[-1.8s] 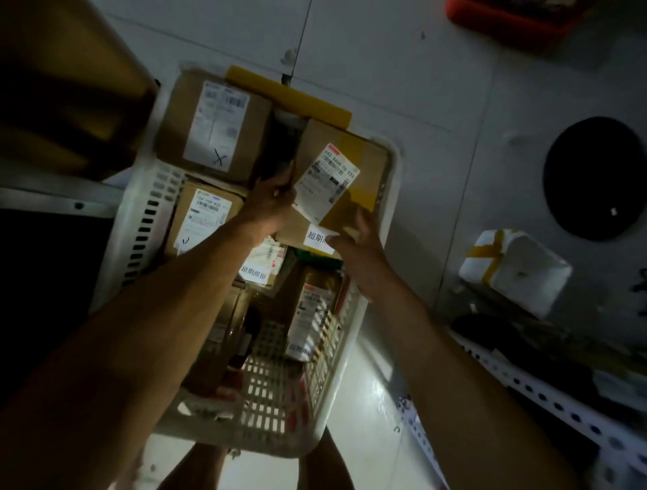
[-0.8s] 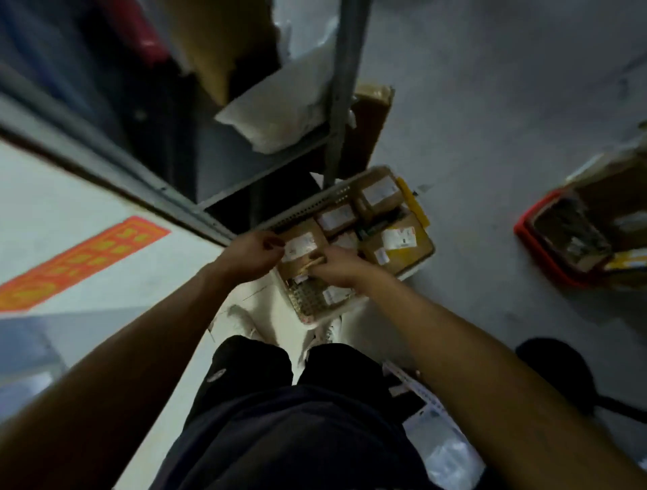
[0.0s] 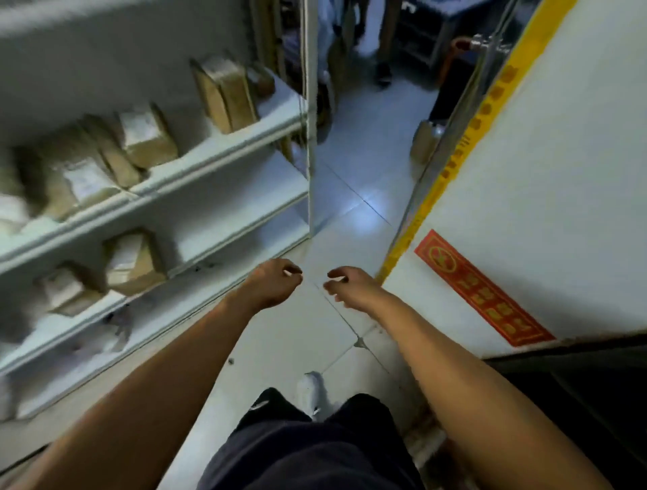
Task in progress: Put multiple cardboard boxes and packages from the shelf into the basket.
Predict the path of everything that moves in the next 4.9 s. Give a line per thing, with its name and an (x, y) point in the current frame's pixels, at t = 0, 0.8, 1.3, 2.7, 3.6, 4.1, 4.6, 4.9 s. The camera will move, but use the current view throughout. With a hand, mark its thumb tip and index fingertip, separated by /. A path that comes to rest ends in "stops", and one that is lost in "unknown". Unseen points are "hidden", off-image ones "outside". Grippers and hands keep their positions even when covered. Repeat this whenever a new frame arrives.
flat brown parcel tied with string: (83, 167) (83, 167) (69, 162) (151, 244) (311, 285) (407, 368) (475, 446) (500, 478)
left hand: (300, 275)/(303, 275) (139, 237)/(145, 238) (49, 192)/(45, 198) (90, 245)/(106, 244) (292, 243)/(294, 253) (423, 321)/(418, 327) (516, 414)/(502, 408) (538, 457)/(524, 449)
right hand: (322, 284)/(326, 276) (181, 222)/(180, 219) (113, 171)/(131, 167) (168, 223)/(180, 222) (326, 298)/(344, 293) (419, 396)/(437, 403) (469, 472)/outside outside

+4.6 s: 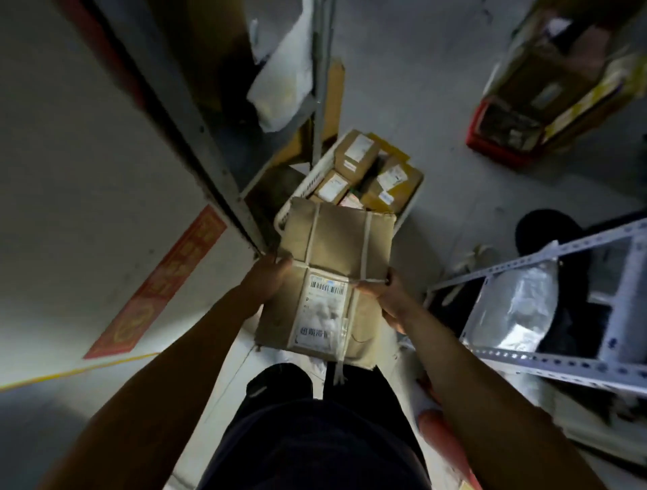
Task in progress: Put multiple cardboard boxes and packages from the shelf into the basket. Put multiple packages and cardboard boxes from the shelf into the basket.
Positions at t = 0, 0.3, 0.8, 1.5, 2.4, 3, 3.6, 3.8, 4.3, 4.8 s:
flat brown parcel tied with string: (328, 281) (343, 241) (337, 205) (333, 193) (329, 198) (329, 198) (329, 198) hidden hidden hidden
left hand: (292, 256)/(290, 260) (317, 224)/(314, 230) (316, 194)/(317, 195) (313, 197)/(321, 186) (316, 206)/(317, 202) (283, 239)/(283, 236) outside outside outside outside
right hand: (350, 290)/(359, 271) (359, 249)/(367, 244) (348, 219)/(356, 217) (337, 207)/(348, 199) (340, 216)/(341, 212) (313, 223)/(306, 217) (232, 457)/(225, 445) outside outside outside

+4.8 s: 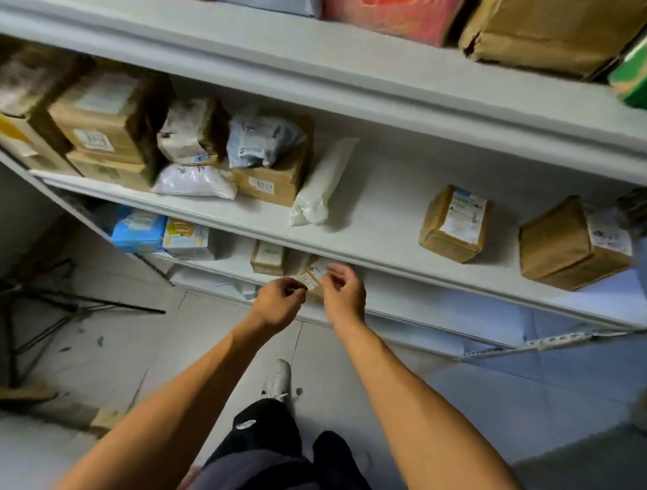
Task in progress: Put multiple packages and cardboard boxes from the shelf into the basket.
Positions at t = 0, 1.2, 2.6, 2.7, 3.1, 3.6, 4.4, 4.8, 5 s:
long white plastic package: (322, 182) (327, 313) (387, 341) (374, 326) (391, 250) (423, 213) stops
small gray-blue mailer bag: (263, 139) (263, 139) (263, 139) (263, 139) (263, 139) (263, 139) (264, 176) (311, 263) (329, 289)
left hand: (301, 294)/(306, 294) (331, 307)/(328, 300) (358, 286)/(358, 277) (364, 272)/(361, 256) (380, 235)/(386, 223) (326, 213)/(329, 208) (247, 201)/(246, 198) (286, 269)/(290, 261) (286, 282)/(293, 275)
right hand: (325, 276)/(326, 269) (330, 356)/(336, 345) (453, 376)/(401, 356) (402, 368)/(392, 361) (389, 283)/(390, 278) (415, 244)/(428, 242) (303, 230)/(299, 231) (328, 272)/(326, 263) (351, 304)/(351, 292)

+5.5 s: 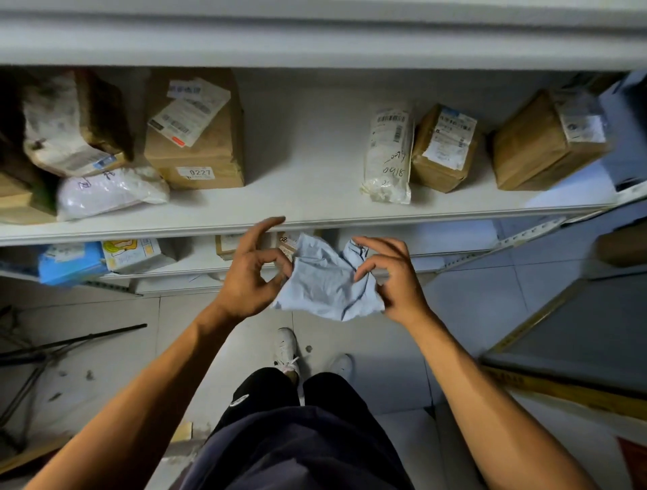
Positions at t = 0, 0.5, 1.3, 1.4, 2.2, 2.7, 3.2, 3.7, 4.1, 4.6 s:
small gray-blue mailer bag: (328, 280) (323, 170) (331, 164) stops
cardboard box labeled 0227: (195, 127) (195, 127) (213, 150) (219, 168) (269, 215) (318, 293) (384, 343) (516, 486) outside outside
left hand: (292, 274)/(291, 275) (245, 159)/(240, 156) (183, 146)/(149, 155) (199, 168)/(184, 175) (249, 230)/(257, 246) (273, 265)/(286, 267) (348, 341)/(356, 311) (503, 477)/(506, 433) outside outside
right hand: (358, 276)/(354, 278) (350, 166)/(361, 163) (231, 165)/(252, 165) (243, 176)/(261, 177) (297, 232)/(295, 231) (352, 238)/(333, 253) (449, 313)/(421, 313) outside/(542, 484) outside outside

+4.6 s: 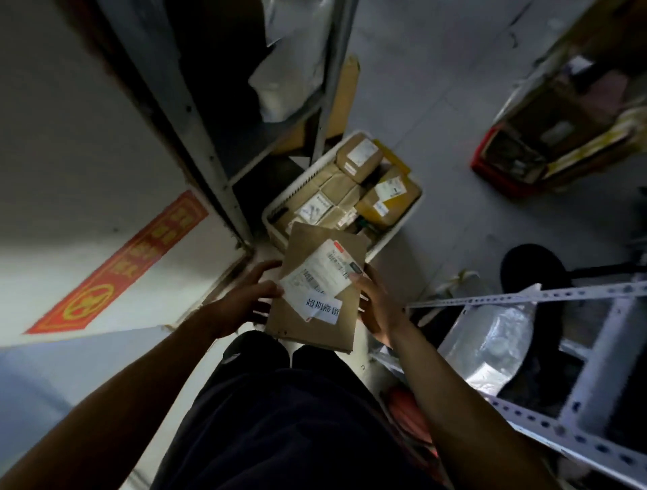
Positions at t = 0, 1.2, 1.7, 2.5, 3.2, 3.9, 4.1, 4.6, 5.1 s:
cardboard box labeled 0227: (318, 287) (348, 169) (345, 171) (347, 176) (347, 176) hidden hidden hidden hidden
left hand: (284, 293)/(286, 265) (342, 174)/(339, 179) (342, 186)/(332, 187) (333, 178)/(337, 175) (208, 306)/(205, 298) outside outside outside outside
right hand: (345, 277)/(349, 264) (365, 186)/(364, 198) (350, 194)/(355, 186) (363, 196)/(361, 197) (251, 280)/(247, 277) outside outside outside outside

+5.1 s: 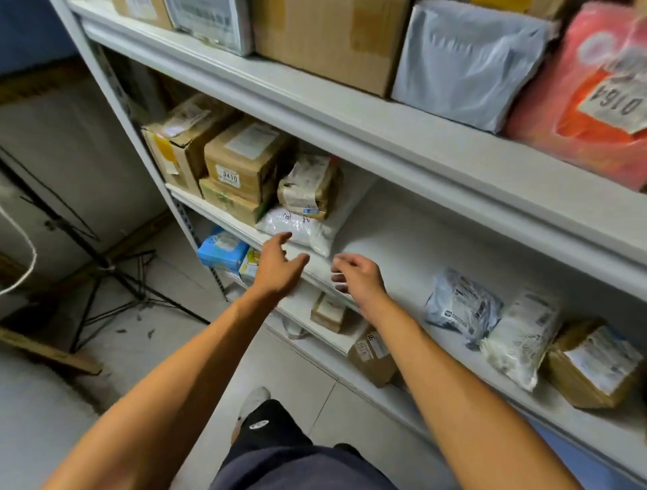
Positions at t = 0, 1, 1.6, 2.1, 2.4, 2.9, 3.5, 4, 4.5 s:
small torn cardboard box: (308, 185) (313, 230) (353, 285) (374, 257) (397, 260) stops
white bubble mailer with handwriting: (308, 222) (308, 222) (308, 222) (308, 222) (321, 207) (314, 246) (310, 291) (280, 336) (297, 305)
left hand: (308, 257)/(291, 235) (289, 219)/(297, 215) (322, 271)/(324, 303) (333, 261)/(336, 238) (289, 251)/(298, 221) (272, 259)/(274, 261) (275, 245)/(281, 248) (242, 287)/(236, 279) (246, 255)/(244, 251)
right hand: (336, 261)/(334, 259) (330, 240)/(325, 247) (360, 310)/(373, 306) (368, 288)/(379, 287) (369, 275)/(404, 285) (307, 234)/(319, 250) (311, 288)/(322, 288) (310, 309)/(308, 305) (318, 309)/(325, 289)

